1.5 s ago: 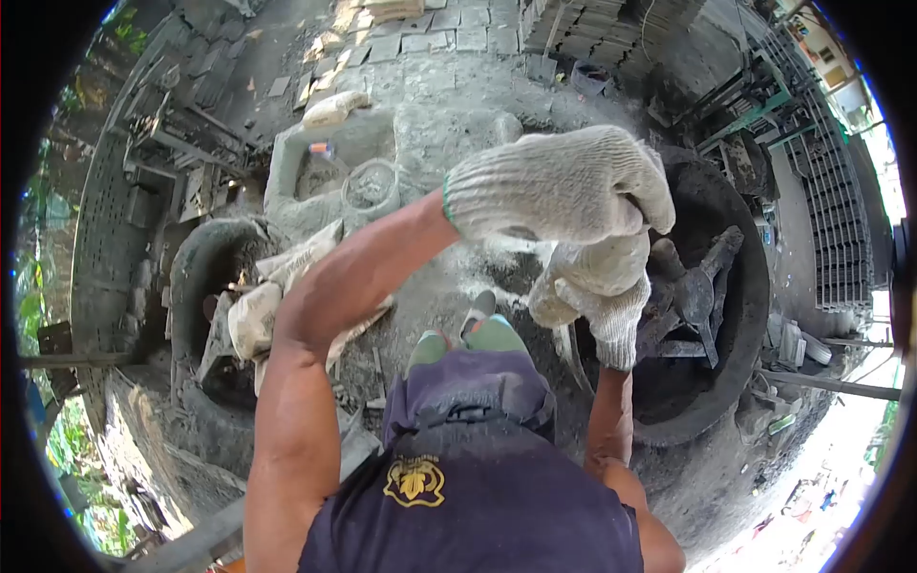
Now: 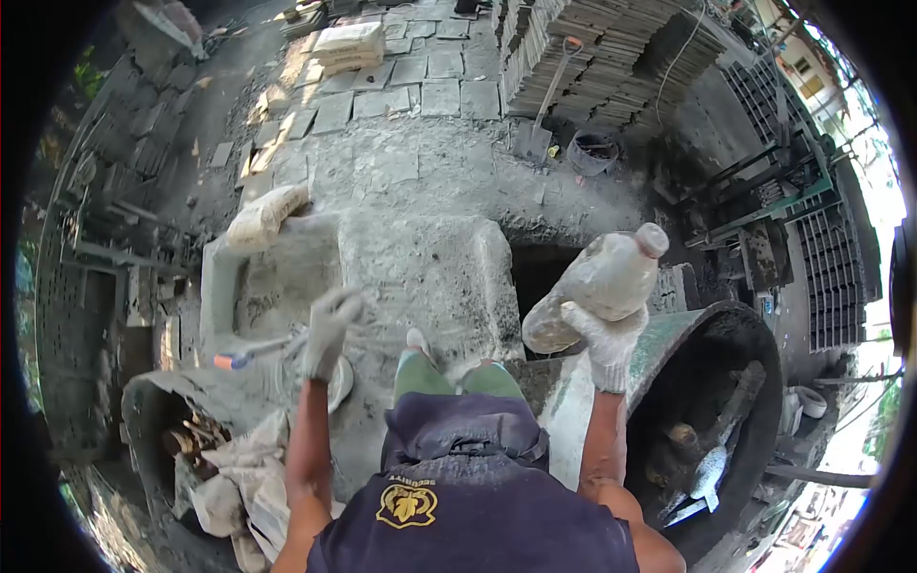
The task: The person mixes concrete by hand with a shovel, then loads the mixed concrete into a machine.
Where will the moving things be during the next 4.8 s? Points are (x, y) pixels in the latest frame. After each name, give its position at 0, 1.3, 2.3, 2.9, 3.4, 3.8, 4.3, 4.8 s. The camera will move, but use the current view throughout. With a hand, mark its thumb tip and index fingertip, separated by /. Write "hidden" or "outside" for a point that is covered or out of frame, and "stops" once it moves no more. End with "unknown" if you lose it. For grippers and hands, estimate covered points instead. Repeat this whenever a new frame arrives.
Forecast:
dusty plastic bottle: (596, 289) (572, 113) (605, 120) (578, 134) stops
left hand: (360, 306)/(364, 299) (433, 125)/(434, 129) (535, 76)/(534, 78) (559, 71)/(555, 67) (559, 72)/(554, 68) (559, 72)/(555, 69) (559, 81)/(558, 79) (576, 99)/(578, 102)
right hand: (567, 305)/(603, 271) (557, 101)/(581, 110) (598, 114)/(612, 118) (579, 131)/(585, 128) (584, 132)/(591, 130) (584, 131)/(593, 130) (571, 139)/(579, 142) (597, 69)/(607, 64)

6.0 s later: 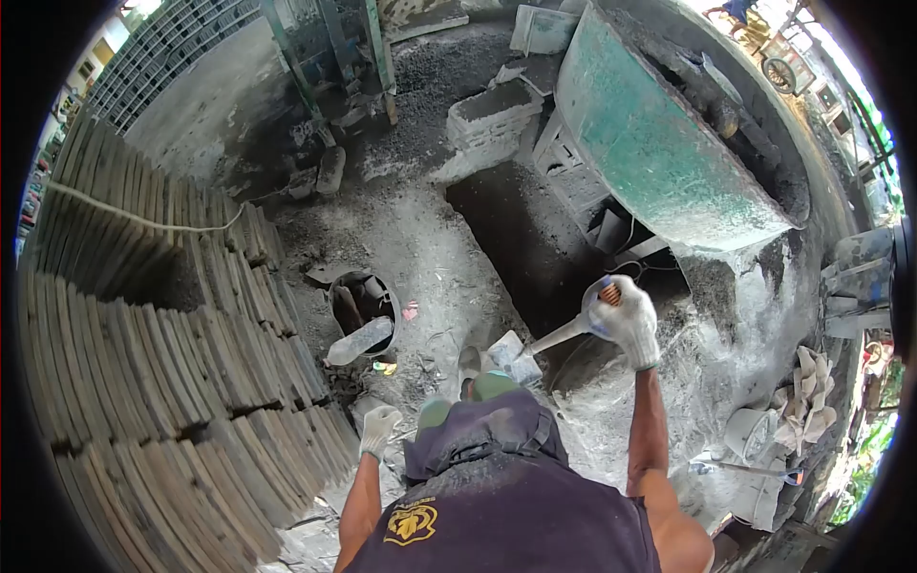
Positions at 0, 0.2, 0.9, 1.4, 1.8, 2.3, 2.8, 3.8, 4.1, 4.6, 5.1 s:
shovel with blue and orange handle: (559, 335) (545, 280) (505, 91) (520, 86) (511, 50) (476, 48) (483, 34) (436, 39) (457, 61) (469, 51) (531, 22)
left hand: (398, 416)/(397, 414) (381, 392)/(382, 391) (464, 156)/(463, 142) (522, 109)/(523, 104) (517, 60)/(520, 54) (485, 65)/(485, 57) (492, 50)/(492, 48) (427, 67)/(430, 66) (434, 48)/(438, 48) (448, 37)/(451, 37) (522, 7)/(526, 8)
right hand: (599, 293)/(610, 284) (588, 221)/(598, 209) (554, 62)/(568, 45) (547, 21)/(562, 1) (487, 38)/(485, 31) (450, 12)/(453, 5) outside outside (531, 6)/(548, 7) outside (614, 25)/(617, 29)

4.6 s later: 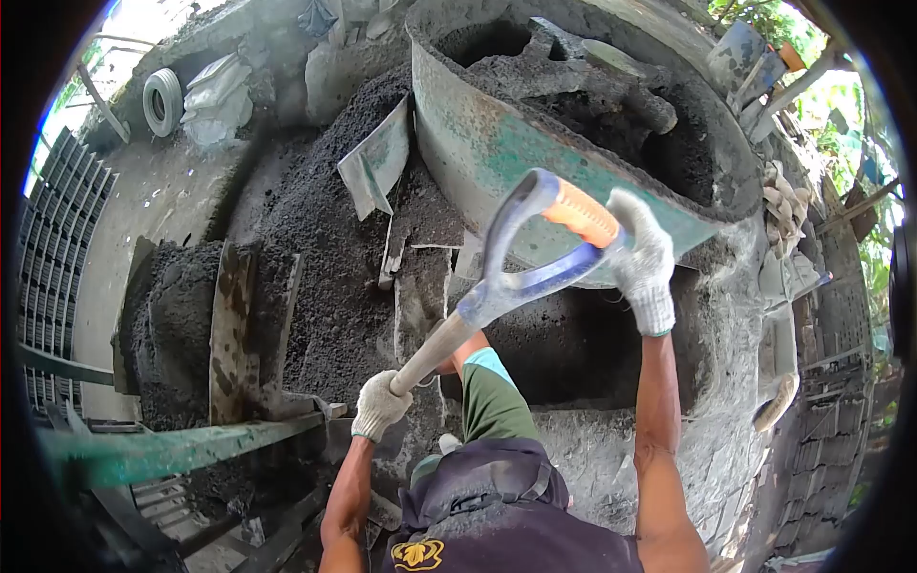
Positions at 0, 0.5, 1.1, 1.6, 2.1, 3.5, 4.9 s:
shovel with blue and orange handle: (427, 357) (443, 199) (503, 103) (536, 93) (523, 158) (477, 56) outside
left hand: (407, 392)/(405, 383) (428, 219)/(426, 207) (455, 103)/(460, 103) (483, 88)/(487, 89) (527, 96)/(519, 88) (486, 35)/(483, 46) outside
right hand: (604, 219)/(622, 193) (590, 142)/(600, 149) (583, 129)/(591, 132) (571, 121)/(599, 96) (524, 231)/(547, 252) (490, 99)/(514, 105) outside

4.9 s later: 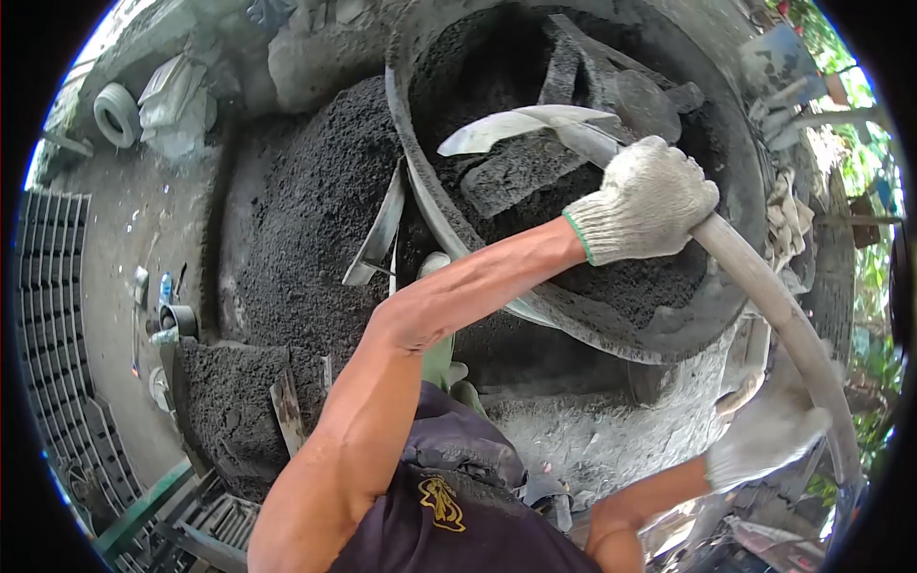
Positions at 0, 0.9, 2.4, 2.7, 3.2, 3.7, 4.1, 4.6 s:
shovel with blue and orange handle: (709, 229) (736, 235) (634, 175) (622, 279) (753, 198) (684, 331) (740, 217) (675, 290)
left hand: (679, 216)/(682, 206) (726, 276)/(721, 247) (631, 228)/(621, 224) (599, 301)/(596, 292) (766, 231)/(750, 228) (677, 347)/(668, 343) (749, 255)/(733, 252) (661, 312)/(657, 303)
right hand: (828, 391)/(828, 360) (851, 187)/(854, 171) (677, 96)/(678, 100) (695, 254)/(692, 240) (783, 94)/(778, 93) (750, 317)/(743, 299) (779, 135)/(774, 140) (741, 247)/(743, 236)

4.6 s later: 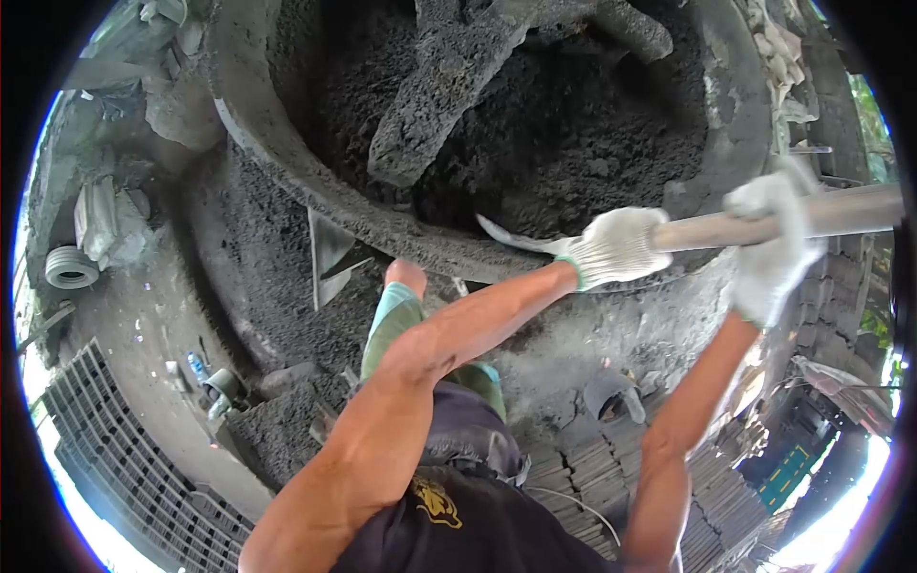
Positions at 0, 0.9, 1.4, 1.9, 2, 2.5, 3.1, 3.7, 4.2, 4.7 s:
shovel with blue and orange handle: (681, 233) (491, 112) (448, 64) (563, 92) (669, 84) (545, 93) (594, 86) (540, 94) (528, 185) (596, 162)
left hand: (667, 254)/(659, 238) (492, 148)/(492, 133) (435, 102)/(435, 86) (583, 156)/(564, 137) (664, 159)/(634, 134) (583, 80)/(559, 10) (616, 10)/outside unknown
right hand: (779, 172)/(777, 144) (627, 20)/(630, 18) outside unknown

